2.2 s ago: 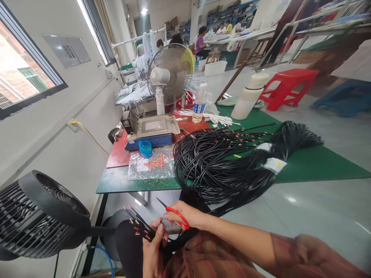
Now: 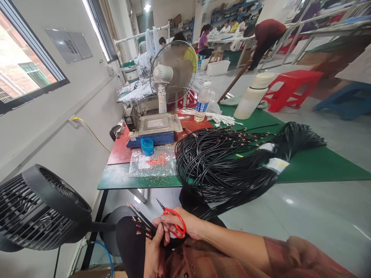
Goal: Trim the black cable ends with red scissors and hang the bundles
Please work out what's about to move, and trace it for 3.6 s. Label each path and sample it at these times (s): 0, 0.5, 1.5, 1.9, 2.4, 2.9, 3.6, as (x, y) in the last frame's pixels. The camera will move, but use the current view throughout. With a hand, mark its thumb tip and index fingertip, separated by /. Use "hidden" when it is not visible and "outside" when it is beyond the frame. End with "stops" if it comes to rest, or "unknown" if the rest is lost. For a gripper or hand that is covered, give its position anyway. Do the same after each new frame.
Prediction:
right hand: (161, 217)/(169, 229) (163, 216)/(168, 229) (161, 217)/(169, 230) (160, 220)/(171, 234) (162, 213)/(170, 229) (160, 217)/(167, 221) (161, 220)/(170, 224)

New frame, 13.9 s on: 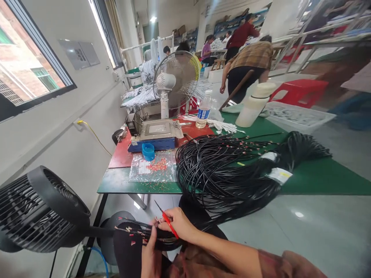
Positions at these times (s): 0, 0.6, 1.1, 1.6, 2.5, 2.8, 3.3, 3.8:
red-handled scissors: (168, 221) (172, 221) (179, 232) (179, 235) (172, 226) (173, 228) (171, 226) (171, 233)
left hand: (155, 225)/(154, 216) (165, 226)/(164, 221) (159, 226)/(161, 232) (162, 227)/(163, 231) (163, 230)/(165, 230) (163, 232)/(164, 234) (161, 232)/(162, 231) (161, 232)/(162, 236)
right hand: (160, 226)/(163, 227) (162, 222)/(169, 228) (171, 240)/(179, 234) (172, 236)/(185, 242) (160, 227)/(167, 237) (162, 226)/(160, 237) (159, 223)/(165, 237) (159, 235)/(166, 243)

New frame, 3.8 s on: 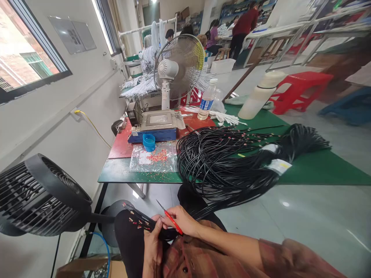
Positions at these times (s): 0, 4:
red-handled scissors: (171, 219) (156, 134)
left hand: (161, 219)/(162, 222) (141, 188)/(139, 187)
right hand: (159, 221)/(166, 228) (153, 135)/(156, 136)

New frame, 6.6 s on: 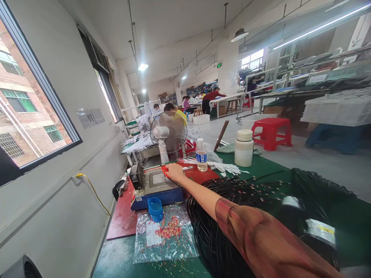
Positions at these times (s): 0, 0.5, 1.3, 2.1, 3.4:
red-handled scissors: (165, 170) (165, 170) (165, 171) (161, 181) (286, 189)
right hand: (164, 170)/(166, 172) (164, 170)/(166, 172) (164, 170)/(166, 173) (158, 183)/(162, 185) (279, 191)/(279, 196)

